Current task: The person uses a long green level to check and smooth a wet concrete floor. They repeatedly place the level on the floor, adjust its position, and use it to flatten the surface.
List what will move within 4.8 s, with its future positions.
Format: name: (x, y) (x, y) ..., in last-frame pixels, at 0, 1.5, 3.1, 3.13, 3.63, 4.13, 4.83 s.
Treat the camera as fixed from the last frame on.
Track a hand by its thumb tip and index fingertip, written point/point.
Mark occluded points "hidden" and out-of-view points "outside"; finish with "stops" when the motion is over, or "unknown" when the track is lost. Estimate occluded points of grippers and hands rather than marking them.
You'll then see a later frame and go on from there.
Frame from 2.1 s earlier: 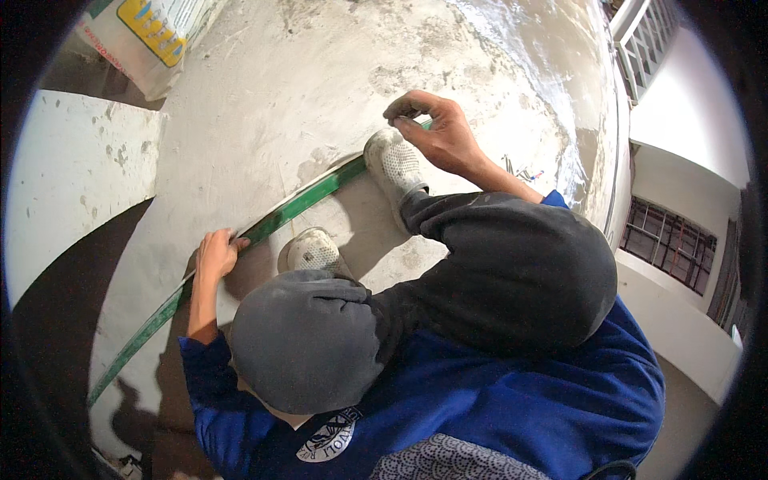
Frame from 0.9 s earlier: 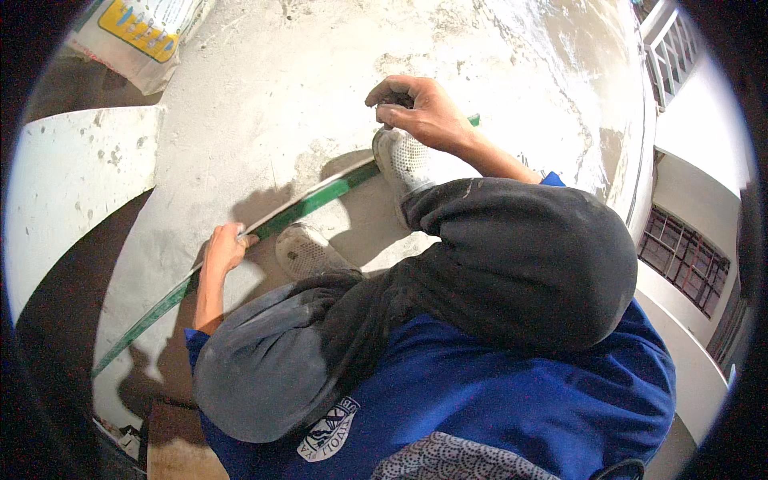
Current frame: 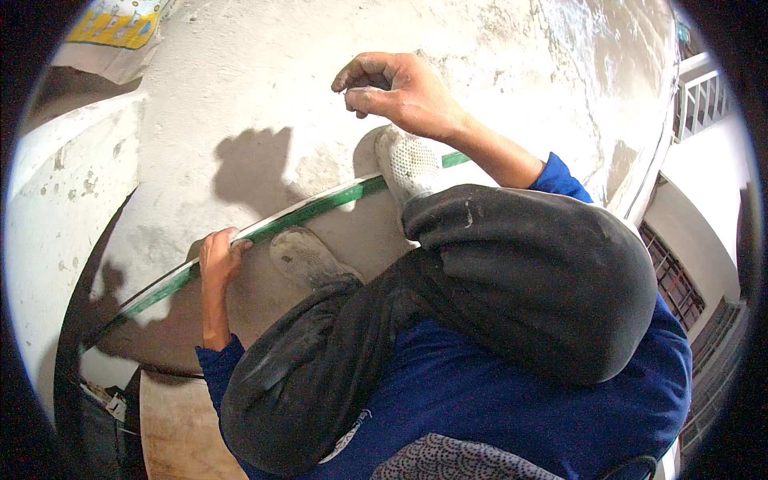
long green metal level bar: (266, 228) (263, 175) (238, 255) (239, 255) (235, 255) (229, 238) (229, 264)
left hand: (245, 242)/(235, 235) (196, 205)/(190, 191) (180, 304)/(172, 296) (180, 304)/(172, 296) (179, 306)/(172, 298) (181, 275)/(171, 267) (187, 308)/(179, 305)
right hand: (349, 98)/(339, 91) (460, 120)/(457, 105) (445, 20)/(439, 21) (446, 17)/(439, 18) (478, 28)/(467, 28) (456, 52)/(445, 52) outside

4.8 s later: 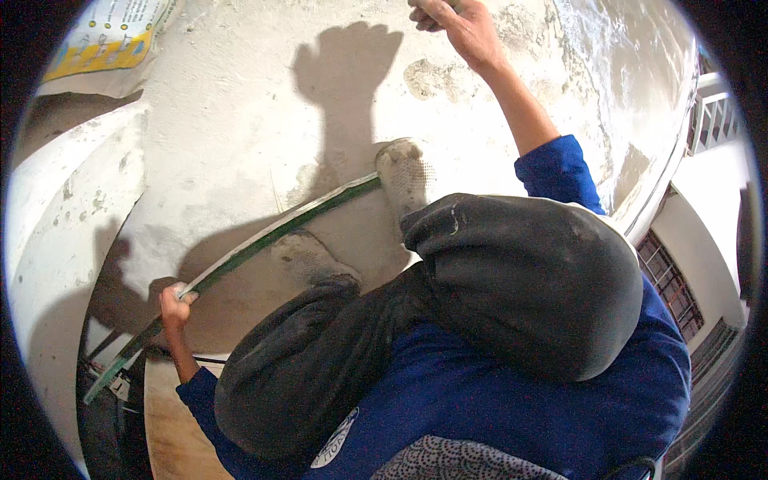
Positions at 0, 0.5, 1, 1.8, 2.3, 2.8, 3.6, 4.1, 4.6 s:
long green metal level bar: (234, 257) (221, 240) (154, 303) (211, 449) (183, 434) (140, 352) (261, 192) (280, 197) (284, 188)
left hand: (192, 298)/(185, 295) (175, 265)/(163, 258) (129, 309)/(114, 305) (133, 401)/(127, 401) (134, 393)/(129, 415) (126, 345)/(97, 353) (212, 230)/(199, 219) (237, 234)/(225, 230) (261, 220)/(246, 208)
right hand: outside/(414, 2) (399, 168)/(399, 137) (394, 195)/(358, 183) outside outside (436, 247)/(369, 269) (516, 82)/(507, 64) (513, 102)/(511, 90) (521, 89)/(525, 76)

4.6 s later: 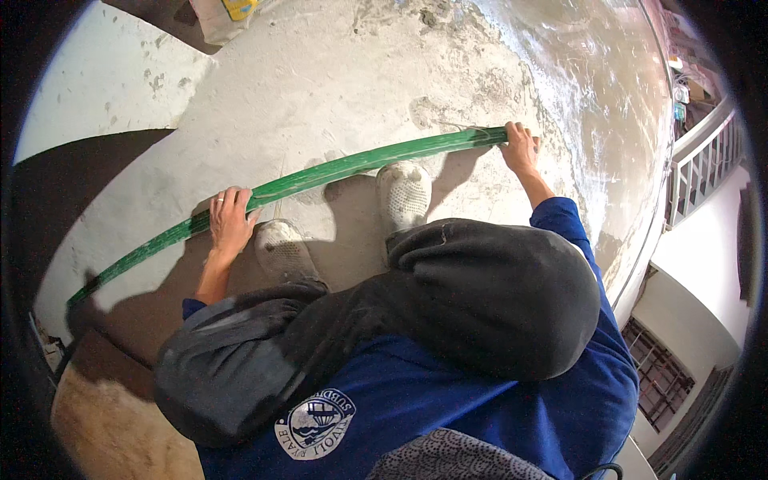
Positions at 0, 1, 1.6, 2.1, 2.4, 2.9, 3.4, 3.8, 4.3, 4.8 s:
long green metal level bar: (288, 185) (304, 194) (220, 193) (158, 229) (128, 241) (92, 320) (131, 395) (135, 397) (63, 287) (58, 151)
left hand: (256, 211)/(249, 190) (262, 221)/(261, 201) (250, 188)/(253, 170) (141, 245)/(141, 222) (118, 257)/(92, 263) (54, 323)/(53, 313) (53, 346)/(56, 344) (52, 344)/(55, 341) (63, 346)/(56, 359) (55, 265)/(21, 259)
right hand: (502, 143)/(505, 131) (519, 168)/(515, 156) (522, 133)/(515, 121) (469, 118)/(472, 116) (400, 122)/(388, 114) unknown

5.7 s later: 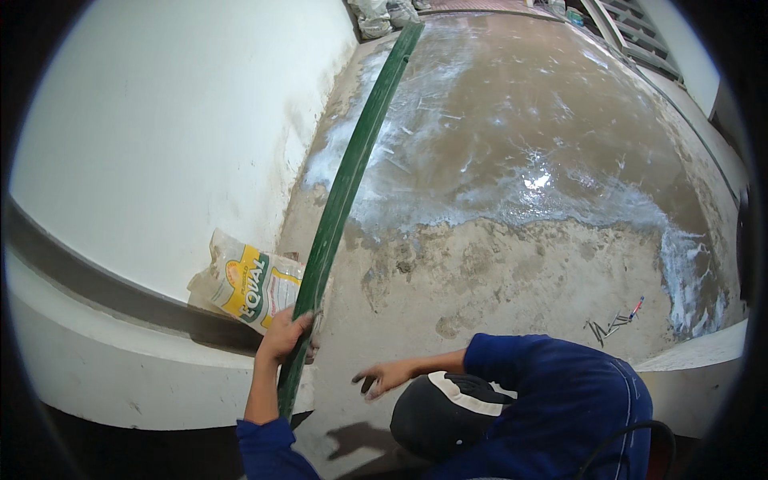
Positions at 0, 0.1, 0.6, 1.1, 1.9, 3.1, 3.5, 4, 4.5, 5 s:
long green metal level bar: (324, 246) (330, 244) (364, 236) (348, 293) (380, 305) (379, 246) (413, 259) (393, 338) (403, 338) (412, 354)
left hand: (312, 311)/(315, 315) (329, 278)/(330, 282) (382, 258)/(354, 232) (349, 336)/(341, 314) (333, 374)/(340, 336) (341, 352)/(335, 320) (348, 392)/(347, 369) (381, 329)/(392, 337) (368, 358)/(364, 361) (297, 445)/(298, 443)
right hand: (368, 401)/(352, 383) (366, 422)/(337, 402) (330, 389)/(343, 400) (419, 266)/(414, 255) (490, 168)/(492, 174) (410, 339)/(405, 327) (424, 232)/(425, 229) (392, 328)/(395, 323) (397, 334)/(398, 336) (423, 329)/(421, 327)

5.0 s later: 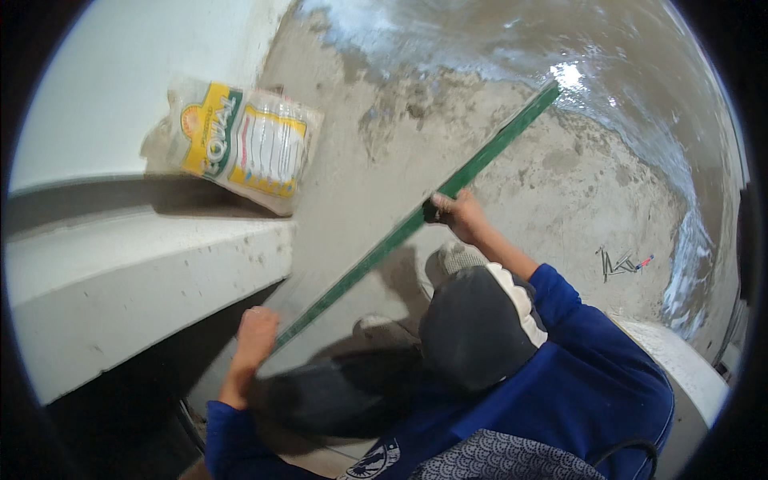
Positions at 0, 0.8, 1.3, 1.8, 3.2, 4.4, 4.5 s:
long green metal level bar: (414, 222) (384, 252) (320, 320) (289, 325) (297, 320) (185, 456) (216, 458)
left hand: (273, 325)/(274, 322) (322, 328)/(307, 300) (331, 319)/(329, 308) (316, 329)/(304, 308) (312, 313)/(291, 298) outside/(148, 452) outside/(151, 466)
right hand: (433, 195)/(430, 191) (468, 189)/(449, 184) (501, 183)/(506, 152) (500, 203)/(494, 189) (442, 210)/(433, 204) unknown

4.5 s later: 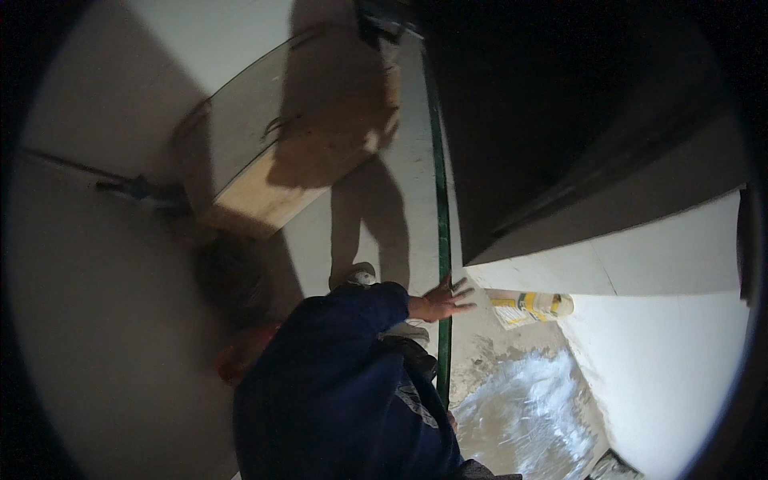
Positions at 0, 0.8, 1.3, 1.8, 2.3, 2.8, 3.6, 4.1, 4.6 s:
long green metal level bar: (444, 258) (423, 247) (413, 253) (393, 220) (335, 217) (335, 262) (365, 295) (429, 159) (517, 39)
left hand: (450, 314)/(475, 305) (413, 283)/(398, 260) (428, 250)/(435, 249) (413, 169)/(411, 171) (379, 165)/(376, 168) (371, 186)/(386, 204) (399, 197)/(415, 170) (436, 209)/(454, 154) (521, 51)/(509, 45)
right hand: (434, 422)/(442, 422) (392, 383)/(400, 385) (365, 402)/(401, 380) (299, 385)/(360, 404) (237, 363)/(247, 385) (231, 447)/(250, 474) (315, 479)/outside outside unknown

